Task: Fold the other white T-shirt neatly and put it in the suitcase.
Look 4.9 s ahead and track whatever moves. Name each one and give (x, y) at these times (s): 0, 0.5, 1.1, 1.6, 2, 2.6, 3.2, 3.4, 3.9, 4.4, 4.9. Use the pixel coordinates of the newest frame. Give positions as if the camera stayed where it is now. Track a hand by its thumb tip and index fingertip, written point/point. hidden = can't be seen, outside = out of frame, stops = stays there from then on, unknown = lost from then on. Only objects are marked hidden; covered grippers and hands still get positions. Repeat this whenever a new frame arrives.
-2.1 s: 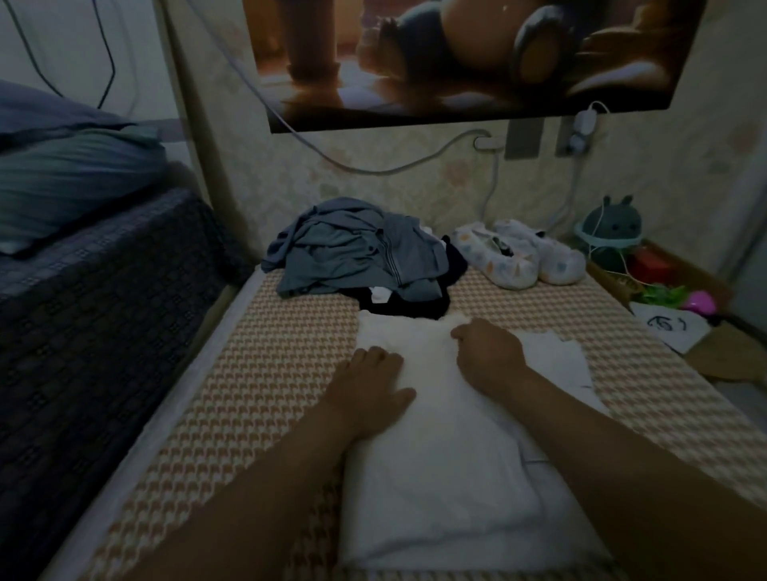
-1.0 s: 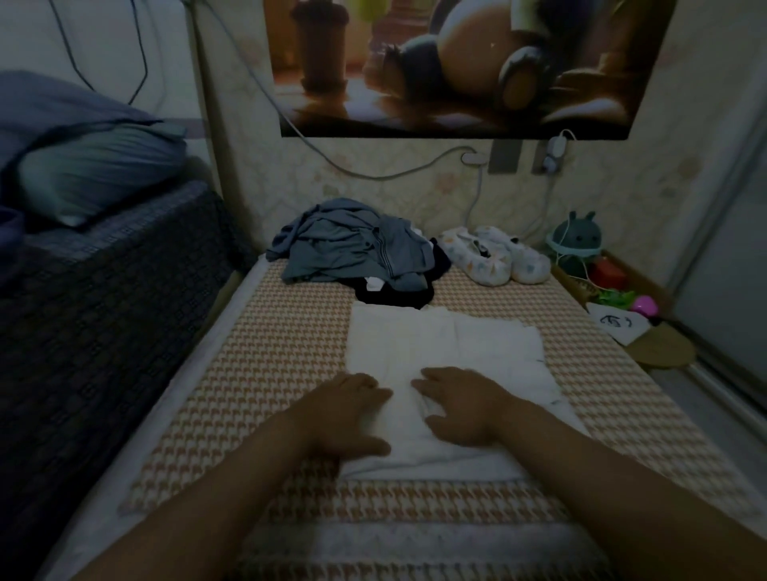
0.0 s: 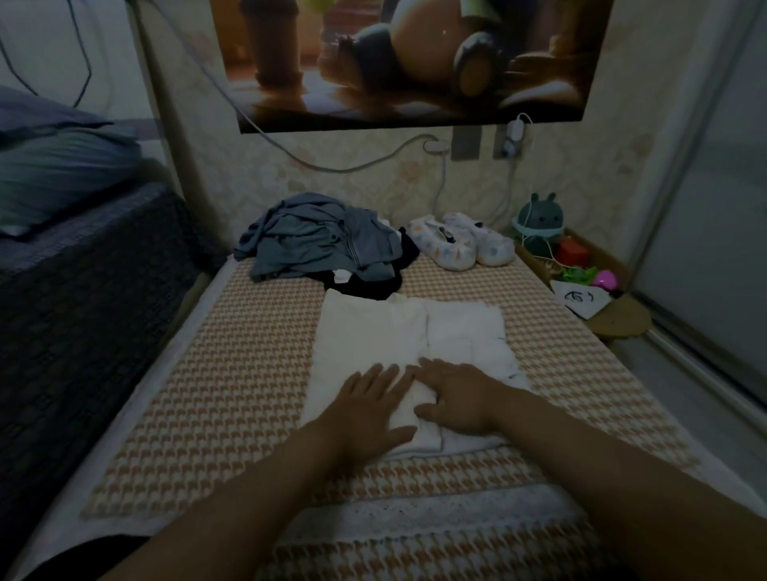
white T-shirt: (407, 359) (427, 386) (443, 382) (368, 386) (372, 388) (361, 391) (350, 368) (347, 373) (354, 371) (354, 361) (369, 351)
left hand: (419, 433)/(410, 374) (468, 333)/(466, 328) (466, 309)/(472, 311) (337, 304)/(345, 302) (347, 328)/(334, 321) (332, 341)/(315, 326) (337, 443)/(346, 422) (328, 442)/(334, 427) (343, 471)/(350, 396) (336, 476)/(349, 389) (328, 330)/(316, 313)
right hand: (415, 404)/(412, 362) (483, 344)/(480, 331) (485, 338)/(512, 353) (363, 347)/(365, 349) (371, 352)/(372, 332) (346, 360)/(353, 329) (356, 413)/(352, 364) (359, 423)/(351, 375) (419, 460)/(366, 393) (378, 392)/(384, 379) (401, 316)/(413, 333)

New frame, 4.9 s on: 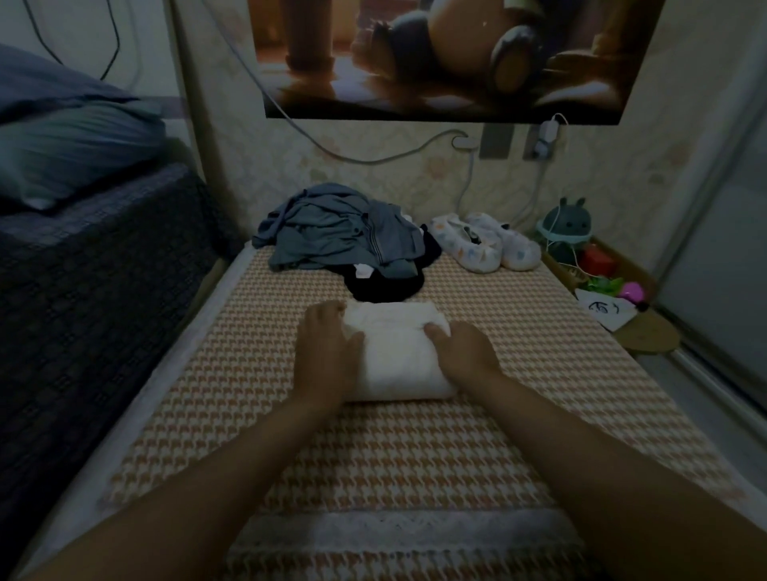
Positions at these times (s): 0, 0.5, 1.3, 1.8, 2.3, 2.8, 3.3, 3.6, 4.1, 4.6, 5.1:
white T-shirt: (395, 352) (391, 340) (396, 359) (403, 362) (402, 360) (398, 376) (418, 390) (534, 371) (592, 432) (604, 443) (611, 434)
left hand: (356, 328)/(344, 309) (416, 396)/(406, 339) (370, 342)/(360, 333) (386, 329)/(386, 322) (397, 391)/(386, 321) (370, 335)/(368, 328) (428, 344)/(421, 319) (509, 348)/(512, 319) (568, 393)/(563, 396) (575, 430)/(593, 384) (569, 476)/(574, 415)
right hand: (431, 318)/(441, 336) (410, 347)/(407, 333) (425, 336)/(422, 317) (421, 328)/(403, 330) (399, 343)/(399, 318) (398, 366)/(404, 346) (408, 397)/(432, 331) (525, 377)/(536, 360) (608, 443)/(610, 416) (635, 473)/(625, 394) (614, 467)/(618, 402)

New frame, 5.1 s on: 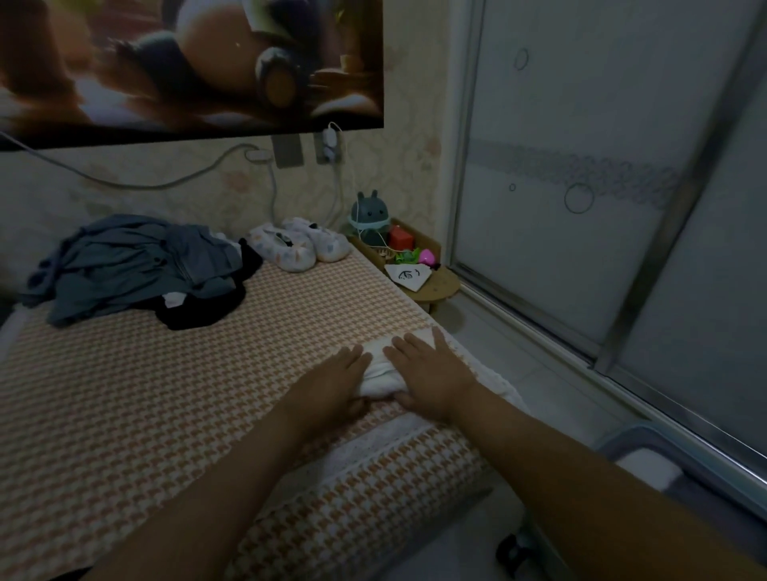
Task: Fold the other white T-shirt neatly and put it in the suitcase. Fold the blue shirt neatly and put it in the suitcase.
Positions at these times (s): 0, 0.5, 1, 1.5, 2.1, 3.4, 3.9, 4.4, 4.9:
white T-shirt: (386, 367) (552, 349) (677, 453) (688, 517) (693, 498) hidden hidden hidden hidden
blue polo shirt: (200, 258) (200, 258) (200, 258) (200, 258) (200, 258) (200, 258) (195, 253) (183, 252) (129, 304)
left hand: (365, 410)/(362, 363) (539, 356)/(540, 334) (688, 423)/(690, 394) (655, 493)/(666, 468) (637, 502)/(650, 483) (260, 280)/(255, 279) (192, 286)/(177, 263) (176, 269)/(170, 244) (140, 320)/(159, 321)
right hand: (386, 389)/(387, 342) (553, 360)/(544, 334) (672, 442)/(689, 420) (712, 507)/(746, 508) (645, 507)/(684, 481) (277, 297)/(286, 288) (200, 283)/(198, 265) (191, 255)/(202, 265) (181, 340)/(182, 332)

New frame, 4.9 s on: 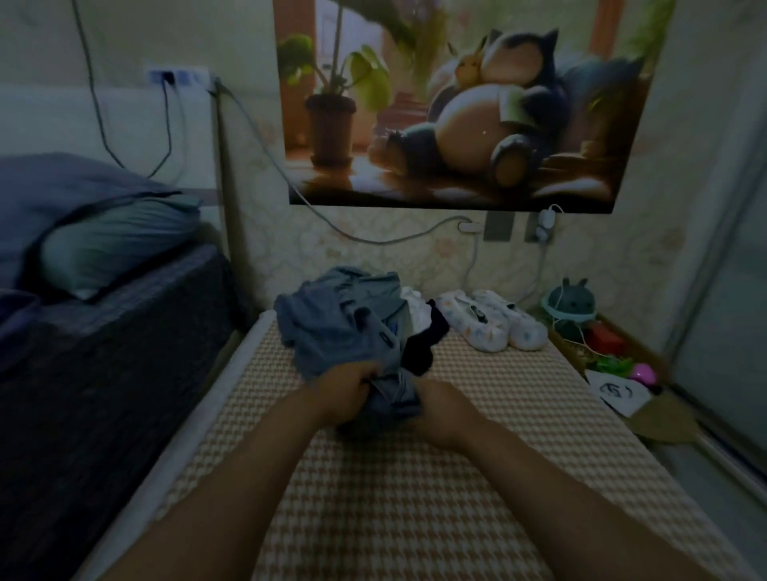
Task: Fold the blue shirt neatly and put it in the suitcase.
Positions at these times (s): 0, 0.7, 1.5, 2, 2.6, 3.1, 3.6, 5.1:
blue polo shirt: (354, 353) (316, 488) (309, 432) (378, 485) (409, 532) (427, 503) (417, 468) (417, 472)
left hand: (367, 379)/(379, 383) (315, 454)/(320, 404) (260, 471)/(266, 461) (412, 536)/(431, 484) outside (403, 403)/(409, 385) (357, 342)/(350, 339) (313, 401)/(314, 398)
right hand: (397, 413)/(395, 402) (354, 443)/(373, 405) (337, 510)/(335, 477) (485, 455)/(482, 420) (488, 554)/(490, 546) (466, 405)/(454, 386) (449, 356)/(442, 336) (362, 413)/(361, 393)

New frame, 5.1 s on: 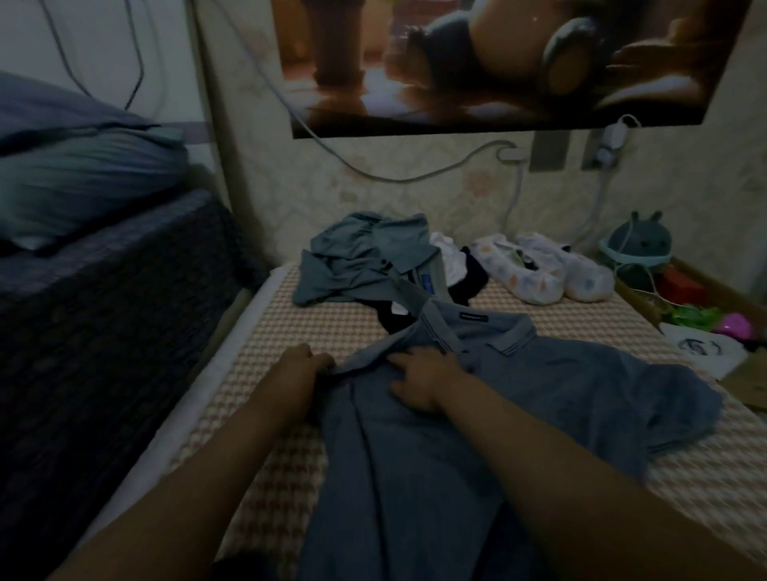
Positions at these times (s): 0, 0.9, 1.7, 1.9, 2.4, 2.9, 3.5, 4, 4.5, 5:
blue polo shirt: (461, 455) (422, 453) (400, 519) (404, 538) (434, 510) (432, 444) (461, 518) (459, 513) (464, 426) (448, 430)
left hand: (329, 369)/(330, 365) (330, 385)/(318, 357) (221, 477)/(232, 465) (293, 500)/(301, 489) (449, 559)/(444, 552) outside/(435, 494) outside (369, 515)/(366, 505) (421, 329)/(412, 306) (376, 442)/(391, 391)
right hand: (389, 382)/(387, 358) (414, 364)/(414, 327) (442, 540)/(411, 494) (534, 531)/(528, 548) (586, 514)/(545, 491) (493, 495)/(466, 466) (639, 537)/(634, 533) (541, 440)/(558, 470) (559, 350)/(577, 302) (441, 392)/(439, 385)

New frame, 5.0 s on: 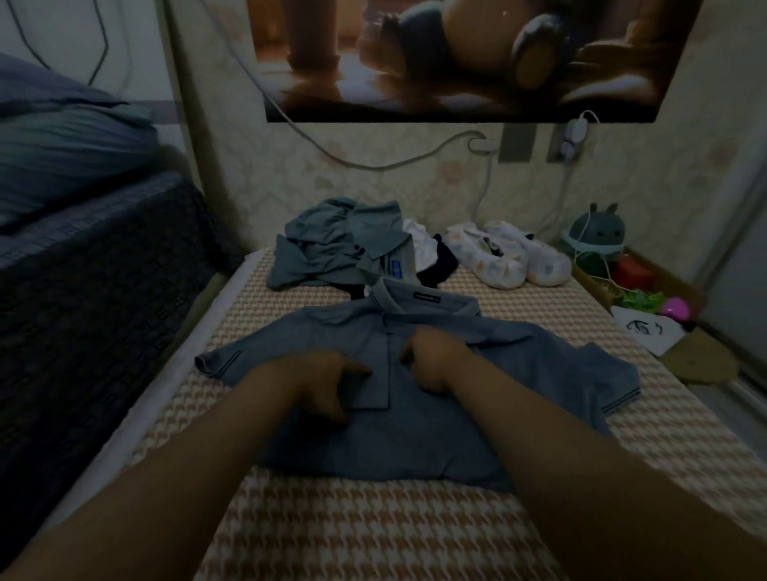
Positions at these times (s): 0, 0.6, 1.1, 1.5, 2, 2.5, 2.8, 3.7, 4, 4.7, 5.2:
blue polo shirt: (413, 401) (404, 390) (403, 379) (405, 389) (364, 435) (364, 438) (359, 451) (422, 461) (423, 459) (402, 452) (378, 455)
left hand: (346, 413)/(362, 368) (317, 318)/(305, 296) (276, 384)/(268, 391) (268, 428)/(258, 403) (175, 517)/(182, 501) (495, 502)/(490, 465) outside/(582, 517) (422, 408)/(421, 388) (380, 384)/(398, 351) (335, 345)/(338, 328) (257, 324)/(263, 311)
right hand: (407, 367)/(406, 361) (426, 331)/(441, 305) (335, 425)/(339, 399) (371, 465)/(343, 409) (321, 513)/(327, 520) (572, 414)/(568, 391) (600, 420)/(588, 419) (526, 414)/(535, 402) (473, 370)/(467, 342) (439, 359)/(423, 339) (363, 363)/(358, 338)

